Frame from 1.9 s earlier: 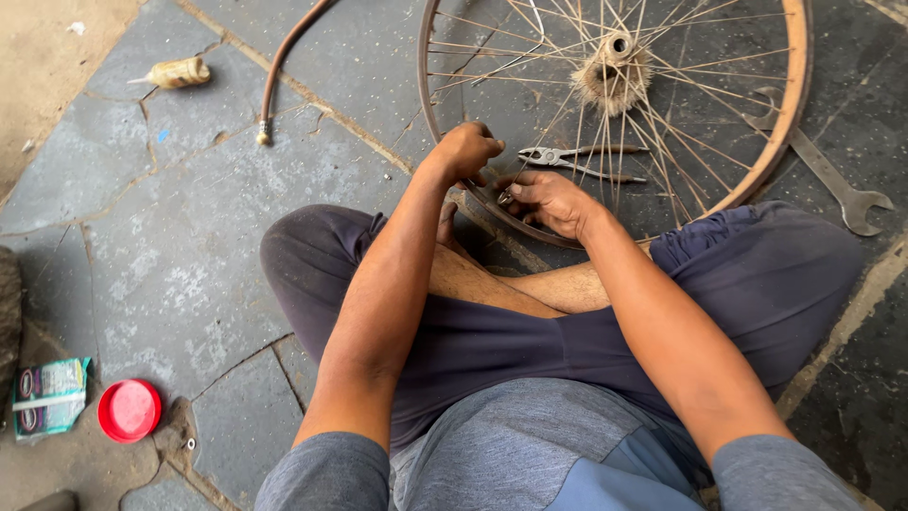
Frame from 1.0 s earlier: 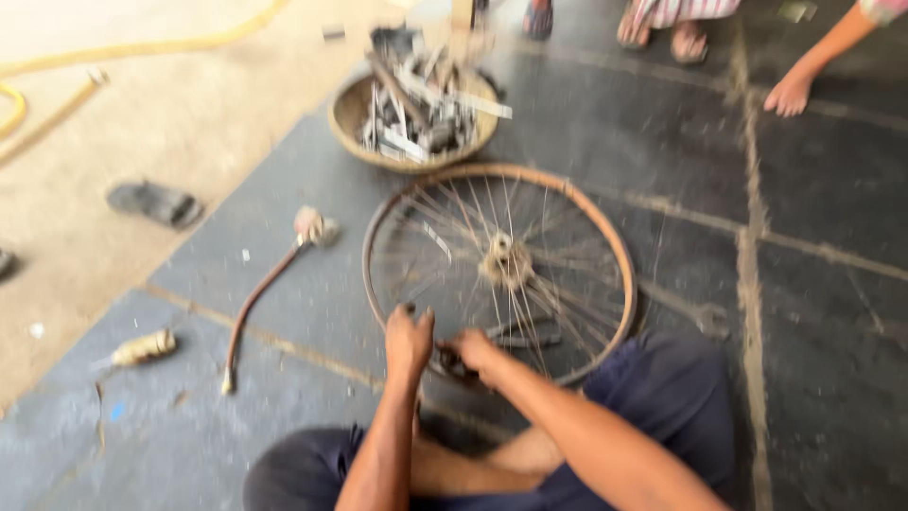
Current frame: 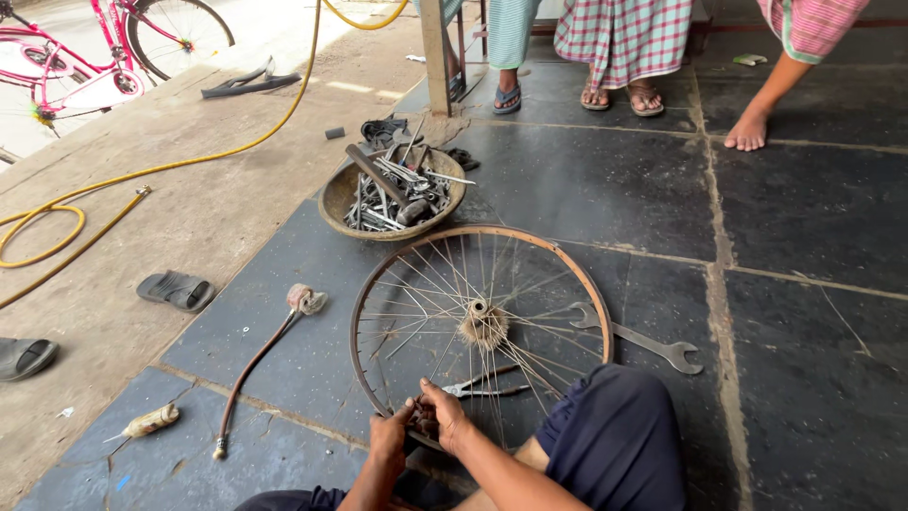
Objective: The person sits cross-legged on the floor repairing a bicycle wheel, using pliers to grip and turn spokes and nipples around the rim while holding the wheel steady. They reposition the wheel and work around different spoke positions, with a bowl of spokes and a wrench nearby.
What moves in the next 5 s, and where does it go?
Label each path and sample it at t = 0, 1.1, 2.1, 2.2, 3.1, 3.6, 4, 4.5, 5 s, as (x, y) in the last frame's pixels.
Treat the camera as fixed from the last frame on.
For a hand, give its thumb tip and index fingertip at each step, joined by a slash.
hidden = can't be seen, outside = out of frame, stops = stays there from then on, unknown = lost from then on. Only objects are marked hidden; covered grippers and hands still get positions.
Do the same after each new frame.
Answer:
rusty spoked bicycle wheel: (482, 335) (517, 322) (510, 322) (510, 319) (499, 314) (498, 313) (509, 318) (511, 319) (503, 316)
round metal spoke key: (421, 409) hidden (419, 379) (419, 380) (411, 394) (415, 398) (417, 401) (447, 353) (480, 331)
left hand: (413, 388)/(413, 397) (421, 362)/(424, 368) (407, 379)/(411, 382) (406, 378)/(410, 382) (384, 373)/(422, 385) (379, 378)/(416, 393) (384, 380)/(417, 397) (386, 378)/(411, 397) (387, 372)/(381, 380)
right hand: (418, 367)/(409, 392) (433, 383)/(431, 370) (424, 383)/(420, 373) (424, 386)/(423, 374) (407, 391)/(427, 387) (415, 360)/(423, 358) (420, 391)/(420, 393) (448, 344)/(444, 343) (483, 326)/(477, 321)

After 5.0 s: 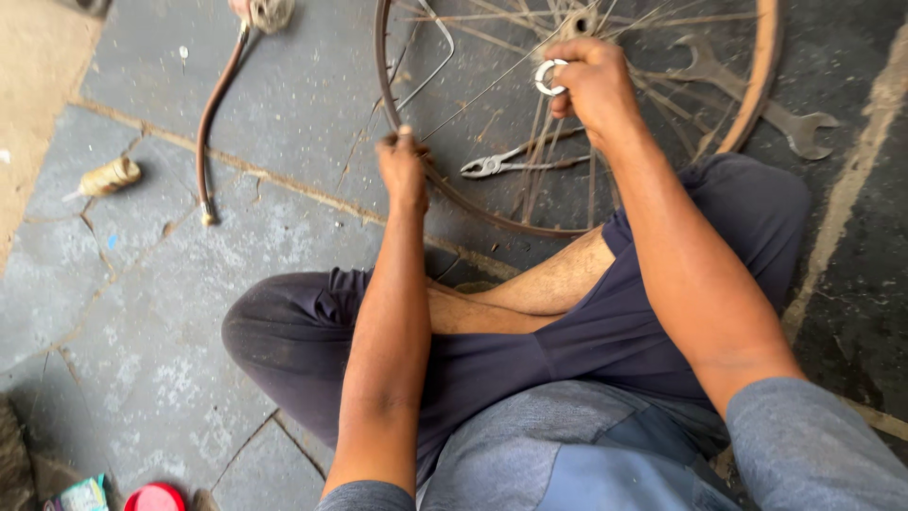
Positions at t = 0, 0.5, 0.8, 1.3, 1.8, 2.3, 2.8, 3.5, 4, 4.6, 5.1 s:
round metal spoke key: (550, 77) (539, 157) (526, 153) (525, 157) (516, 174) (513, 180) (485, 188) (478, 191) (494, 188) (482, 189) (480, 191)
left hand: (410, 125)/(402, 133) (519, 185)/(500, 160) (505, 183)/(491, 166) (454, 147)/(454, 141) (481, 178)/(451, 115) (461, 166)/(446, 131) (442, 153)/(440, 140) (452, 158)/(444, 141) (455, 156)/(446, 139) (455, 158)/(445, 142) (457, 143)/(441, 133)
right hand: (557, 70)/(547, 60) (530, 143)/(538, 150) (515, 138)/(520, 143) (517, 147)/(518, 147) (515, 164)/(510, 164) (516, 171)/(505, 172) (486, 180)/(483, 179) (477, 189)/(484, 188) (491, 176)/(485, 174) (480, 184)/(485, 186) (476, 186)/(485, 192)

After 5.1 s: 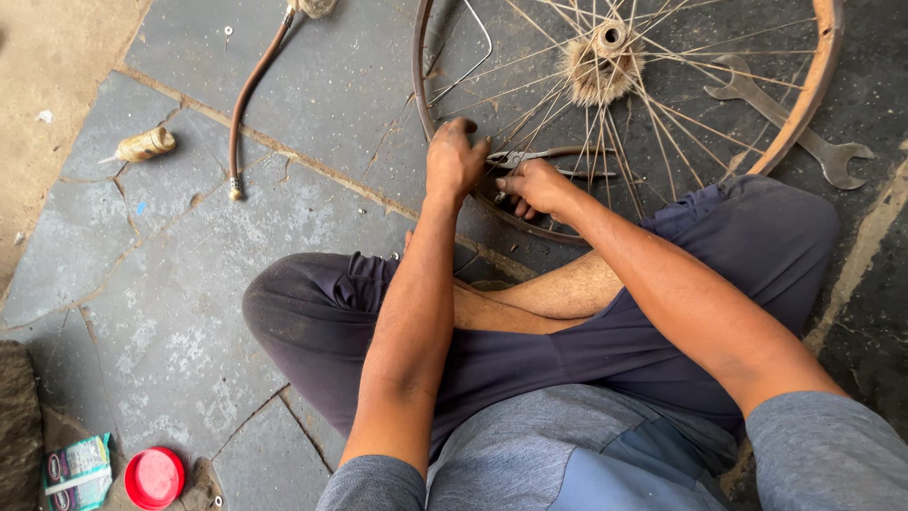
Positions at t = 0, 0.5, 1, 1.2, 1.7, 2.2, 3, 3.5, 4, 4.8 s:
rusty spoked bicycle wheel: (617, 72) (625, 57) (632, 63) (632, 62) (629, 44) (630, 41) (628, 40) (622, 37) (616, 44) (595, 35)
round metal spoke key: (502, 190) (499, 171) (502, 166) (501, 163) (494, 149) (493, 143) (491, 132) hidden hidden hidden
left hand: (485, 140)/(470, 128) (466, 139)/(440, 141) (505, 167)/(475, 145) (500, 159)/(462, 142) (493, 142)/(471, 135) (493, 138)/(471, 119) (479, 112)/(467, 114) (470, 110)/(458, 118) (444, 104)/(453, 122) (454, 115)/(448, 114)
right hand: (499, 185)/(508, 191) (491, 167)/(488, 174) (503, 154)/(496, 154) (500, 143)/(498, 155) (488, 128)/(494, 145) (493, 127)/(488, 122) (502, 136)/(501, 114) (490, 119)/(485, 113) (486, 133)/(476, 127) (488, 133)/(476, 127)

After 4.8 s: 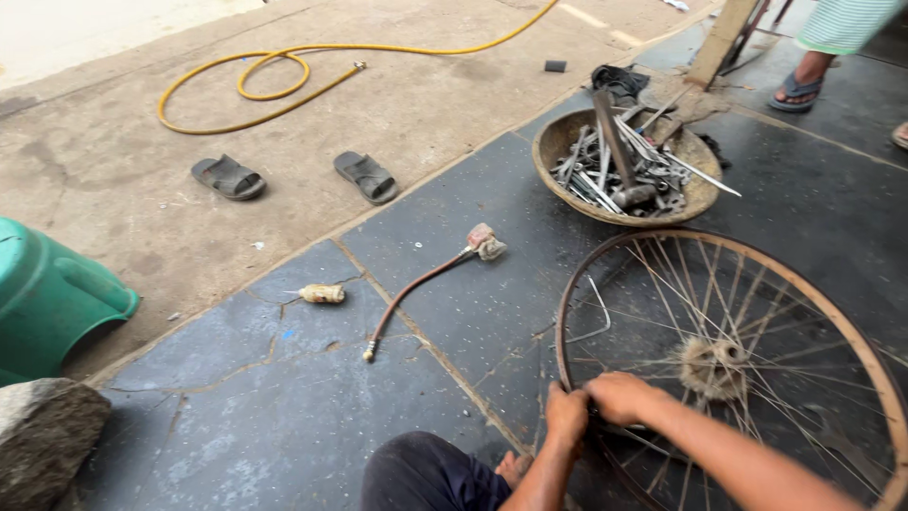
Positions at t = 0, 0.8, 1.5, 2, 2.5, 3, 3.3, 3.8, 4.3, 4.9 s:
rusty spoked bicycle wheel: (726, 375) (738, 369) (708, 357) (700, 348) (721, 369) (723, 372) (721, 373) (724, 376) stops
round metal spoke key: hidden hidden (615, 389) (613, 405) (611, 423) (608, 420) (643, 443) outside (648, 471) (640, 475)
left hand: (584, 387)/(574, 381) (600, 367)/(579, 378) (602, 377)/(591, 372) (599, 386)/(580, 388) (593, 401)/(576, 398) (593, 398)/(590, 406) (591, 390)/(583, 398) (592, 391)/(575, 397) stops
right hand: (602, 408)/(590, 397) (623, 404)/(607, 383) (616, 404)/(607, 390) (614, 411)/(613, 411) (621, 404)/(633, 402) (617, 421)/(615, 416) (646, 444)/(637, 448) outside (661, 470)/(651, 464) (652, 469)/(639, 466)

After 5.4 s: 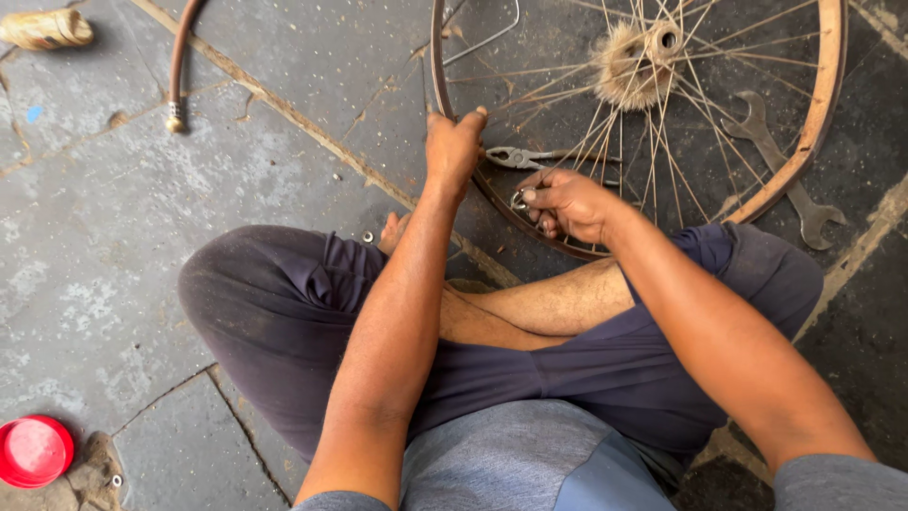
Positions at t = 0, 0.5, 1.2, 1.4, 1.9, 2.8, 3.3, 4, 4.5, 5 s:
rusty spoked bicycle wheel: (637, 70) (644, 60) (561, 88) (555, 84) (597, 91) (655, 56) (652, 56) (655, 60) (652, 61) (654, 70)
round metal spoke key: (522, 199) (524, 190) hidden hidden hidden hidden hidden (496, 131) (490, 132) (486, 123)
left hand: (480, 110)/(461, 122) (488, 124)/(473, 140) (512, 121)/(507, 130) (509, 113)/(507, 127) (493, 106)/(489, 116) (497, 112)/(471, 104) (474, 109)/(471, 110) (481, 126)/(466, 117) (478, 115)/(465, 109) (482, 117)/(464, 98)
right hand: (526, 193)/(521, 192) (533, 170)/(527, 180) (513, 89)/(499, 111) (513, 98)/(501, 114) (514, 117)/(497, 110) (507, 139)/(503, 114) (492, 117)/(509, 126) (495, 143)/(497, 123) (505, 130)/(488, 106) (495, 136)/(491, 118)

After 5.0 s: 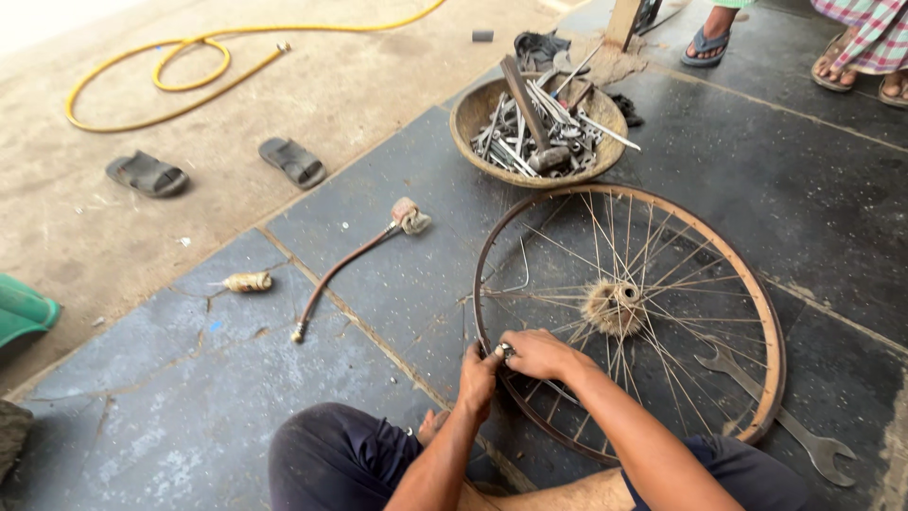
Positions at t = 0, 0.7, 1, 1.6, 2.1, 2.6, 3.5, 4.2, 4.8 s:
left hand: (502, 346)/(490, 333) (497, 338)/(493, 337) (494, 340)/(494, 337) (494, 340)/(493, 338) (489, 336)/(488, 336) (487, 335)/(485, 335) (489, 342)/(486, 339) (484, 340)/(469, 338) (489, 338)/(493, 355)
right hand: (512, 360)/(509, 348) (509, 342)/(522, 348) (502, 334)/(519, 347) (494, 337)/(517, 357) (497, 345)/(505, 344) (504, 342)/(502, 335) (501, 381)/(508, 374) (500, 369)/(490, 349) (506, 377)/(496, 356)

